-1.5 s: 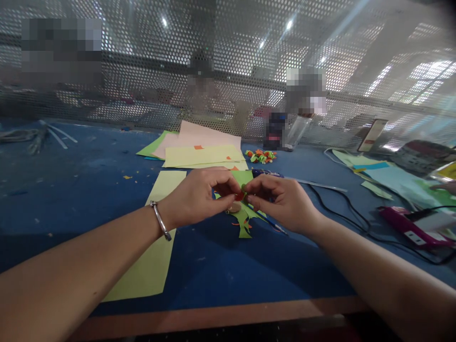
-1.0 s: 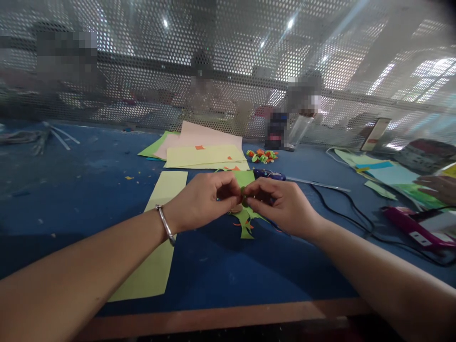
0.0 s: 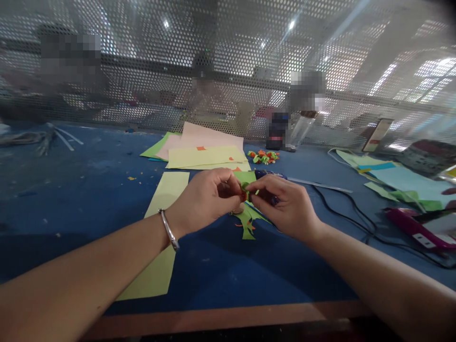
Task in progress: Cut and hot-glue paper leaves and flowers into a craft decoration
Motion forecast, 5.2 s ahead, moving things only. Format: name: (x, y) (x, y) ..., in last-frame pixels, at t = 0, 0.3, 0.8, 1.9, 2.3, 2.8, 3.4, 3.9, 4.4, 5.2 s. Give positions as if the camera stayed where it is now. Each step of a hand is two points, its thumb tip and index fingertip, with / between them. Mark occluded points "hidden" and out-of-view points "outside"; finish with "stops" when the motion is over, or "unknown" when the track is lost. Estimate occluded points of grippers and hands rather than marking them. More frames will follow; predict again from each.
small green and orange paper flower: (245, 192) (244, 192) (247, 190) (243, 196) (244, 194) (244, 193) (233, 179) (221, 167) (220, 163) (222, 163)
blue hot glue gun: (271, 175) (271, 175) (271, 175) (271, 175) (271, 175) (271, 175) (271, 175) (275, 181) (284, 163) (305, 132)
left hand: (243, 204)/(240, 199) (240, 199)/(241, 197) (239, 195)/(241, 198) (237, 200)/(240, 203) (237, 199)/(239, 202) (240, 199)/(241, 200) (229, 183)/(228, 183) (216, 171)/(214, 167) (217, 169)/(214, 166) (223, 167)/(216, 166)
right hand: (254, 196)/(246, 194) (253, 196)/(245, 195) (253, 194)/(246, 194) (249, 200)/(245, 203) (251, 198)/(248, 204) (251, 198)/(248, 202) (261, 184)/(261, 183) (276, 188)/(285, 187) (285, 163)/(289, 163) (310, 142)/(304, 141)

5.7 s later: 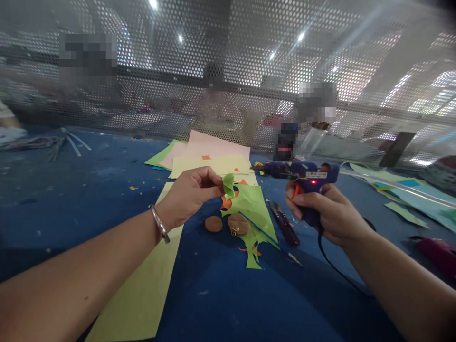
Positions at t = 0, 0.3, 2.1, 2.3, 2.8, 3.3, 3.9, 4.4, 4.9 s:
small green and orange paper flower: (228, 184) (233, 189) (236, 194) (235, 194) (224, 176) (232, 183) (234, 185) (236, 194) (244, 203)
blue hot glue gun: (303, 175) (291, 192) hidden (287, 194) (288, 181) (279, 196) (267, 192) stops
tiny pale green paper curl: (234, 231) (234, 231) (234, 231) (234, 231) (234, 231) (234, 231) (234, 229) (251, 212) (253, 204)
left hand: (233, 191)/(221, 186) (236, 199)/(225, 192) (234, 202)/(228, 197) (233, 202)/(228, 197) (226, 183)/(219, 179) (229, 189)/(227, 186) (230, 190)/(228, 188) (233, 197)/(231, 195) (239, 208)/(238, 205)
right hand: (292, 198)/(296, 205) (284, 214)/(285, 212) unknown

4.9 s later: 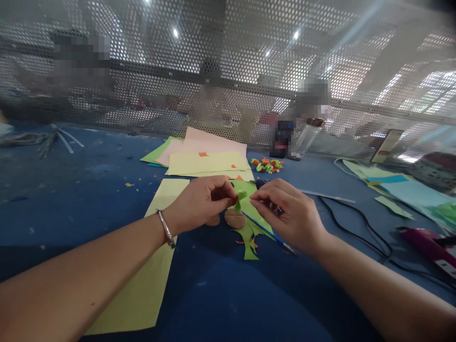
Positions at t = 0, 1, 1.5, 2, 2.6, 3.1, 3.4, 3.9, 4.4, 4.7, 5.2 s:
small green and orange paper flower: (240, 198) (243, 202) (243, 198) (243, 200) (241, 198) (242, 193) (246, 193) (286, 166) (290, 173) (294, 179) (294, 179)
long pale yellow paper strip: (147, 262) (147, 262) (147, 262) (147, 262) (147, 262) (147, 262) (147, 262) (147, 262) (147, 262) (149, 246) (176, 235)
left hand: (236, 202)/(235, 200) (236, 208)/(236, 207) (236, 206)/(235, 202) (234, 206)/(237, 205) (231, 205)/(238, 205) (234, 200)/(239, 198) (236, 202)/(243, 198) (212, 180)/(218, 179) (187, 177)/(191, 174) (174, 189)/(175, 179) (166, 180)/(173, 174)
right hand: (258, 202)/(253, 203) (254, 206)/(248, 204) (252, 205)/(249, 196) (253, 205)/(249, 204) (253, 204)/(249, 198) (254, 200)/(252, 202) (255, 201)/(256, 205) (289, 169)/(290, 174) (271, 187)/(272, 190) (264, 207)/(265, 210) (265, 216)/(269, 220)

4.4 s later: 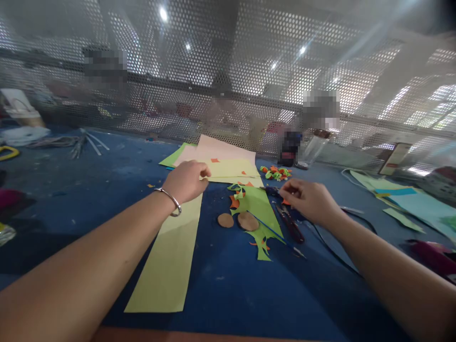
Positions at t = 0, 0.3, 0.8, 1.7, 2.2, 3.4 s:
long pale yellow paper strip: (173, 241) (174, 240) (196, 232) (214, 228) stops
green paper sheet with cut-out edges: (259, 207) (259, 207) (259, 207) (263, 202) (281, 185) (270, 168)
left hand: (206, 180)/(209, 177) (193, 191)/(193, 182) (185, 182)/(191, 177) (251, 194)/(247, 192) (242, 159)/(236, 160) (227, 152)/(224, 145)
right hand: (283, 193)/(284, 196) (277, 210)/(278, 214) (277, 219)/(281, 223) (269, 227)/(269, 229) (277, 229)/(279, 233) (281, 199)/(275, 218)

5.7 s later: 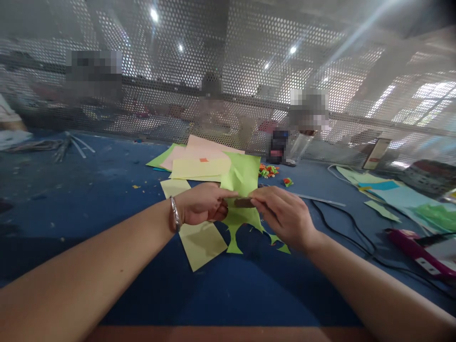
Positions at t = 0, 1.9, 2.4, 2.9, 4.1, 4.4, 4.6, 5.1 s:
larger brown cardboard disc: (244, 202) (241, 199) (242, 197) (242, 198) (245, 197) (247, 197) (248, 196) (252, 191)
right hand: (256, 203)/(248, 203) (250, 209)/(248, 192) (253, 206)/(252, 184) (252, 206)/(248, 191) (247, 209)/(248, 190) (247, 210)/(249, 190) (250, 208)/(251, 188) (253, 203)/(256, 184)

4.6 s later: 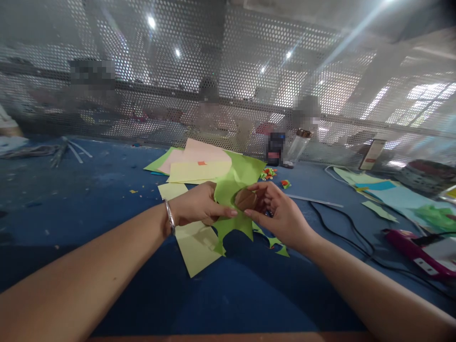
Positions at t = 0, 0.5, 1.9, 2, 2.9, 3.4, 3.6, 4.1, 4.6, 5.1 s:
green paper sheet with cut-out edges: (237, 183) (240, 179) (235, 177) (237, 179) (241, 175) (242, 174) (242, 174) (239, 170) (240, 170) (236, 165)
larger brown cardboard disc: (246, 199) (249, 194) (255, 192) (254, 193) (248, 198) (251, 197) (249, 197) (246, 192) (246, 194) (238, 183)
left hand: (242, 214)/(237, 209) (245, 198)/(243, 198) (238, 185)/(233, 191) (244, 193)/(241, 193) (244, 189)/(253, 194) (246, 189)/(260, 193) (256, 195)/(257, 195) (250, 193)/(246, 191) (252, 193)/(251, 193) (239, 182)/(223, 192)
right hand: (248, 212)/(249, 192) (250, 207)/(253, 187) (262, 193)/(261, 191) (260, 194)/(260, 192) (254, 209)/(250, 199) (254, 209)/(252, 197) (254, 209)/(252, 197) (258, 202)/(255, 186) (256, 203)/(253, 188) (253, 195)/(251, 204)

